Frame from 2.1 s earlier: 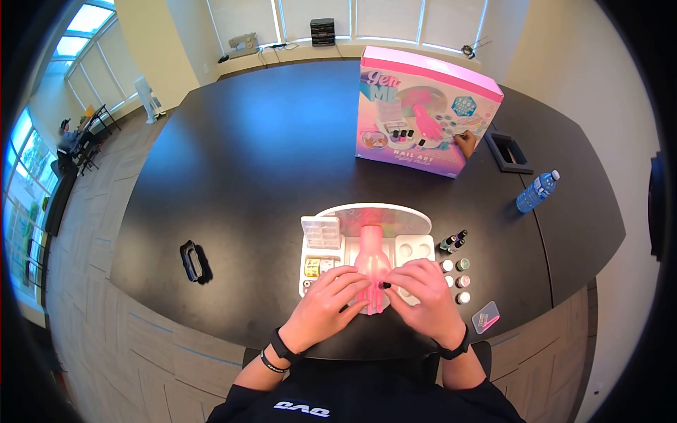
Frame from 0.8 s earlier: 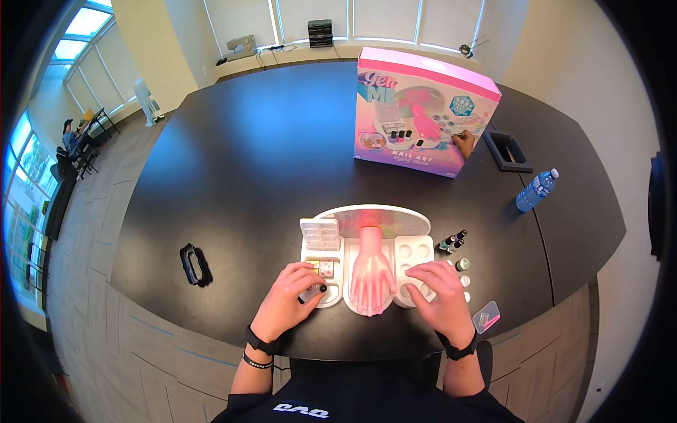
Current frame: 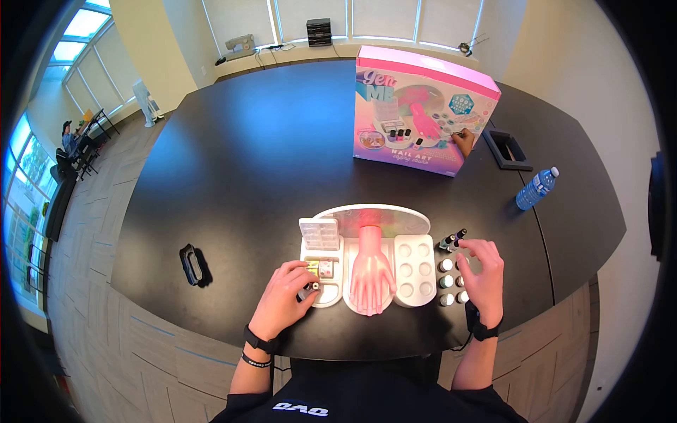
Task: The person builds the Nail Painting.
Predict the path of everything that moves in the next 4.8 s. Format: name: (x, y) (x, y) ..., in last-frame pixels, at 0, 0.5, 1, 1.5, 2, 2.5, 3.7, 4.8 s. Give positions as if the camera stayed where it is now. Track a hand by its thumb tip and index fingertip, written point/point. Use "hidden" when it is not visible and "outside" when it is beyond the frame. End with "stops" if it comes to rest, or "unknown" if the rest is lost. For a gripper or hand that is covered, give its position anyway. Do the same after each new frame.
purple nail polish bottle: (460, 234) (460, 234) (460, 235) (462, 234) (470, 229) (406, 262) (324, 292) (319, 288)
left hand: (316, 290)/(315, 281) (314, 291)/(315, 280) (316, 295)/(314, 276) (316, 295)/(313, 273) (324, 287)/(321, 265) (354, 294)/(355, 269) (331, 293)/(331, 282) (327, 291)/(326, 281)
right hand: (459, 255)/(462, 242) (469, 246)/(472, 232) (471, 242)/(461, 230) (474, 240)/(465, 227) (484, 243)/(476, 221) (426, 276)/(407, 258) (417, 275)/(407, 259) (452, 249)/(450, 241)

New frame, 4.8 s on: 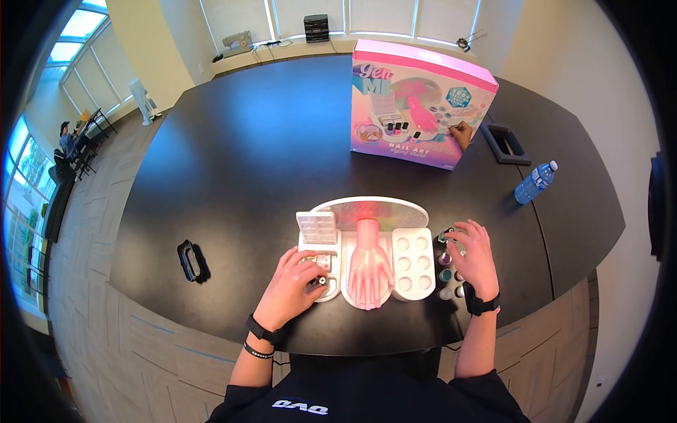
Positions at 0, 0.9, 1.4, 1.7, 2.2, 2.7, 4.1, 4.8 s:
light blue nail polish bottle: (444, 236) (447, 232) (442, 236) (414, 248) (368, 270) (344, 276) (325, 283) (327, 283)
left hand: (325, 285)/(323, 275) (322, 291)/(322, 268) (335, 288)/(335, 258) (348, 288)/(347, 257) (358, 289)/(360, 260) (342, 284)/(347, 266) (331, 286)/(332, 277) (330, 287)/(331, 274)
right hand: (450, 243)/(448, 235) (453, 239)/(450, 227) (451, 246)/(445, 234) (426, 260)/(416, 246) (379, 288)/(365, 272) (372, 295)/(354, 282) (445, 258)/(440, 243) (456, 252)/(457, 236)

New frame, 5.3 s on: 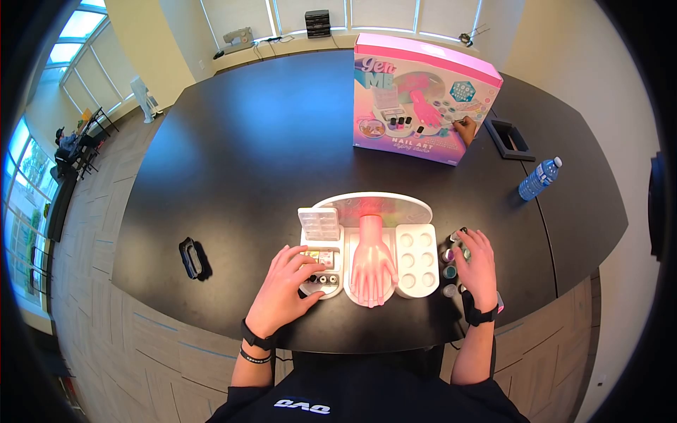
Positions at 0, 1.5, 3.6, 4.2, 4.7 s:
clear nail polish bottle with black cap: (458, 235) (351, 288) (307, 288) stops
left hand: (319, 291)/(323, 269) (345, 295)/(349, 273) (312, 295)/(311, 283) stops
right hand: (457, 248)/(459, 231) (368, 304)/(349, 288) unknown

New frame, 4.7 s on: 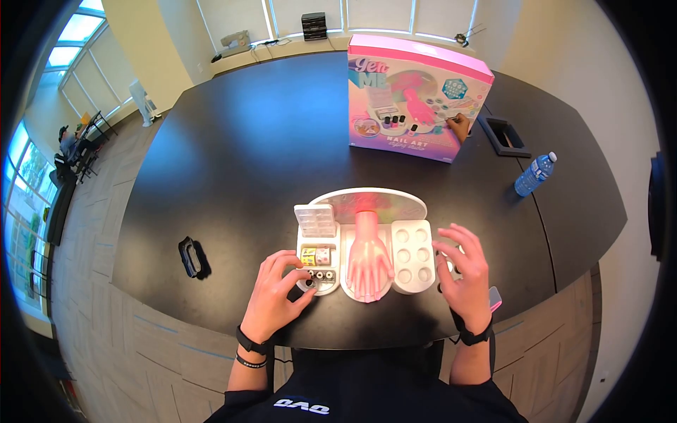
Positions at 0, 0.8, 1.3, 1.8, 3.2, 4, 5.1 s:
purple glitter jar: (444, 251) (447, 250) (448, 245) (438, 238) (403, 235) stops
right hand: (441, 256)/(434, 244) (445, 252)/(447, 243) (449, 246)/(449, 238) (444, 244)/(441, 228) (407, 240)/(405, 230) (405, 239)/(404, 230) (461, 242)/(460, 228)

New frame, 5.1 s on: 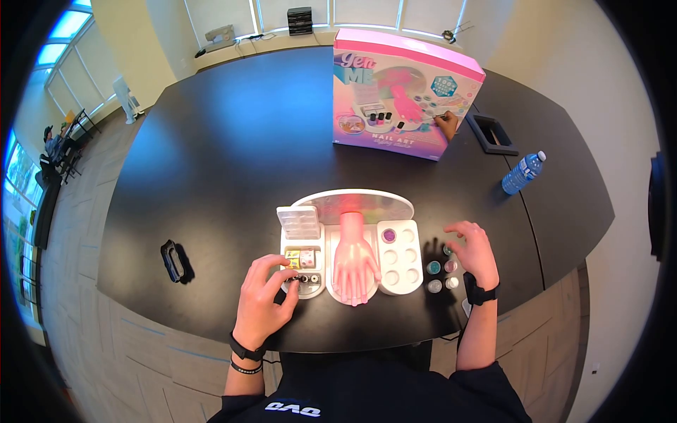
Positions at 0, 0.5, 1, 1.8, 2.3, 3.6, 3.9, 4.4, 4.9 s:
green glitter jar: (447, 250) (452, 247) (451, 244) (411, 234) stops
teal glitter jar: (434, 268) (434, 268) (434, 268) (434, 268) hidden (435, 266) (435, 267) (435, 254) (421, 251)
right hand: (448, 242)/(448, 228) (450, 250)/(454, 236) (450, 250)/(453, 238) (410, 242)/(412, 225) (408, 242)/(410, 225) (434, 273)/(438, 260) (433, 273)/(438, 262) (435, 260)/(440, 248) (421, 256)/(424, 244)

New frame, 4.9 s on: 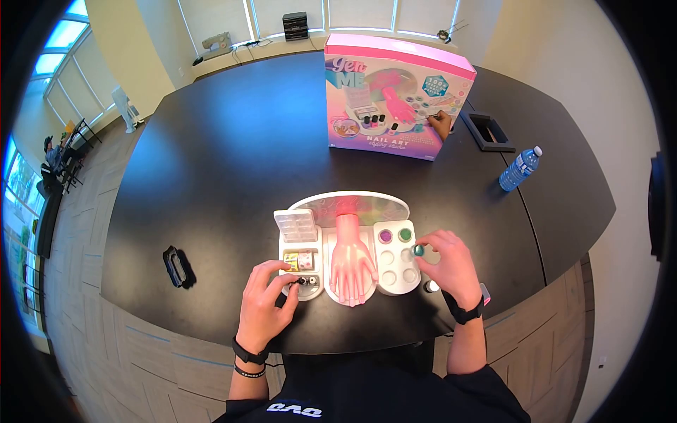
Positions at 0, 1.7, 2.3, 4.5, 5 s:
teal glitter jar: (418, 251) (388, 256) stops
pink glitter jar: (448, 265) (448, 265) hidden (408, 255) (409, 255)
right hand: (418, 256)/(420, 243) (390, 260)/(389, 248) (442, 259)/(444, 244) (408, 256)/(410, 250) (408, 255)/(411, 250)

